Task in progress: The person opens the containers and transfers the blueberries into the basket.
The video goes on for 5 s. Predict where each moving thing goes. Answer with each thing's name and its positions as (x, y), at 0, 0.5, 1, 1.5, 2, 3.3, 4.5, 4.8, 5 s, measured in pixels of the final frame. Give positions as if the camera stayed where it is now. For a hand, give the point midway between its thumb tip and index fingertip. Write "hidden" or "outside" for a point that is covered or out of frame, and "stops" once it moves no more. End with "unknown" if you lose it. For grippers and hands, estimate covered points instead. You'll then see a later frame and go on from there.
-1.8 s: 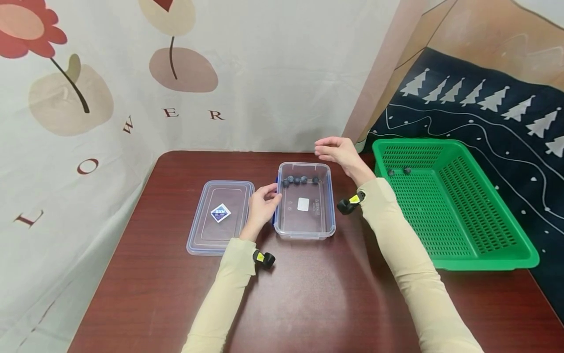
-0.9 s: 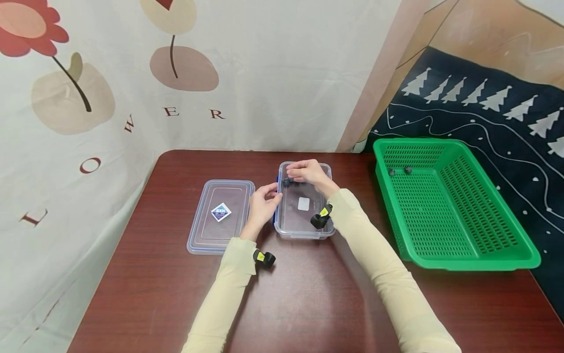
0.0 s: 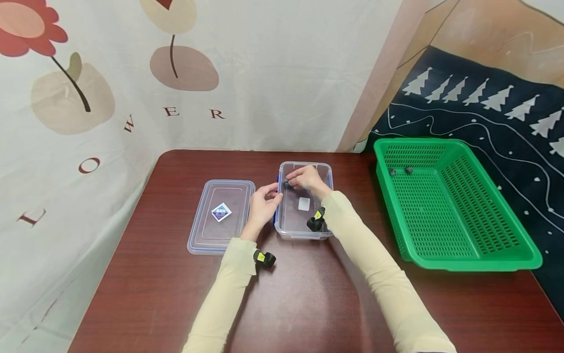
blueberry: (286, 185) (285, 189) (287, 183) (303, 163) (334, 147) hidden hidden hidden hidden
right hand: (280, 182) (278, 189) (281, 183) (297, 163) (330, 145) (395, 159) (385, 150) (367, 143) (350, 143)

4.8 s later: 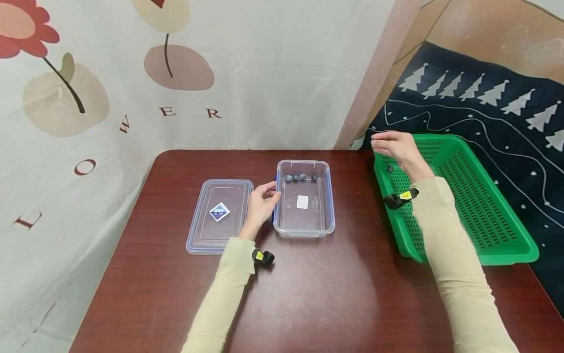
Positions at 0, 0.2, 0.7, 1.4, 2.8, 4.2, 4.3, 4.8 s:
blueberry: (289, 178) (289, 178) (289, 178) (289, 178) (285, 183) (351, 148) (362, 147) (393, 150)
right hand: (364, 141) (347, 141) (309, 149) (283, 169) (276, 184) (346, 148) (355, 148) (385, 151)

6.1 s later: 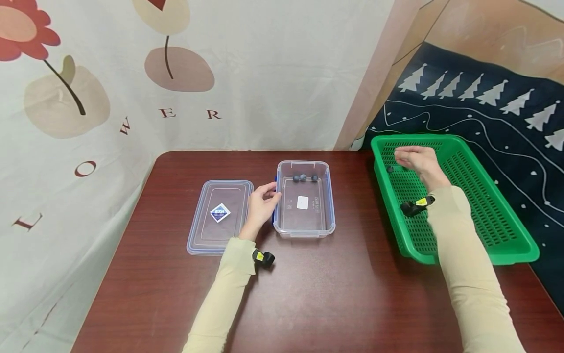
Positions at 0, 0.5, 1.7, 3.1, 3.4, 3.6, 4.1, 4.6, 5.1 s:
blueberry: (297, 178) (297, 178) (297, 178) (285, 185) (286, 184) (290, 177) (307, 158) (332, 149) (361, 145)
right hand: (387, 151) (356, 140) (289, 168) (276, 184) (276, 182) (280, 176) (299, 158) (326, 148) (354, 145)

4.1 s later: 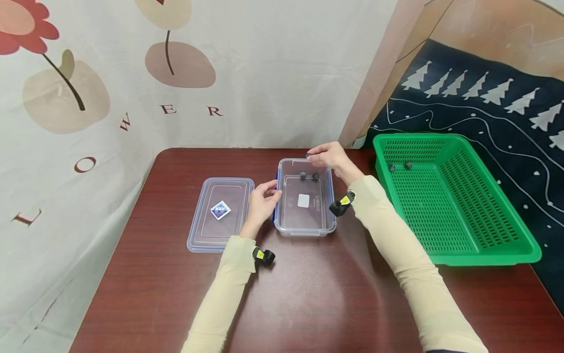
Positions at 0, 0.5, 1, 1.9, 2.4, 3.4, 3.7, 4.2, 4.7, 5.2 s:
blueberry: (308, 156) (334, 147) (364, 144) (403, 157) (401, 166) hidden hidden hidden hidden hidden
right hand: (301, 156) (328, 147) (357, 144) (393, 157) (393, 166) (375, 139) (347, 139) (309, 154) (297, 165) (295, 169)

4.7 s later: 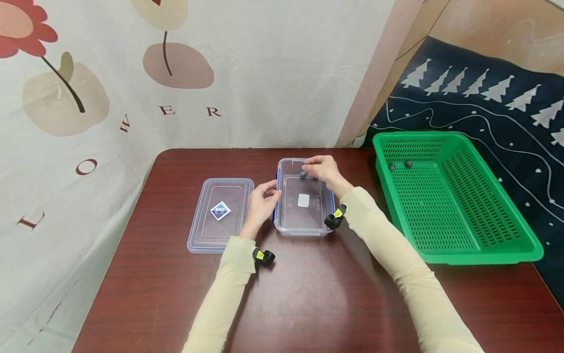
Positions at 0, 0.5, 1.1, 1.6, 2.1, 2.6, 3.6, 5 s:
blueberry: (303, 175) (303, 175) (298, 178) (291, 177) (289, 177) (288, 178) (287, 178) (363, 147)
right hand: (296, 165) (294, 169) (293, 177) (285, 177) (282, 177) (280, 178) (279, 177) (358, 146)

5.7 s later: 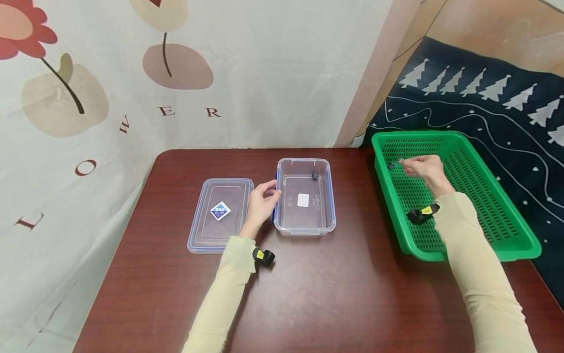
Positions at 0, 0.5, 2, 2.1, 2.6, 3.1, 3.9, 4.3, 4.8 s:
blueberry: (401, 162) (400, 161) (395, 182) stops
blueberry: (315, 176) (315, 176) (315, 176) (315, 176) hidden hidden (297, 175) (289, 176) (288, 179)
right hand: (394, 161) (392, 158) (303, 159) (302, 162) (299, 169) (300, 172) (288, 172) (280, 175) (278, 179)

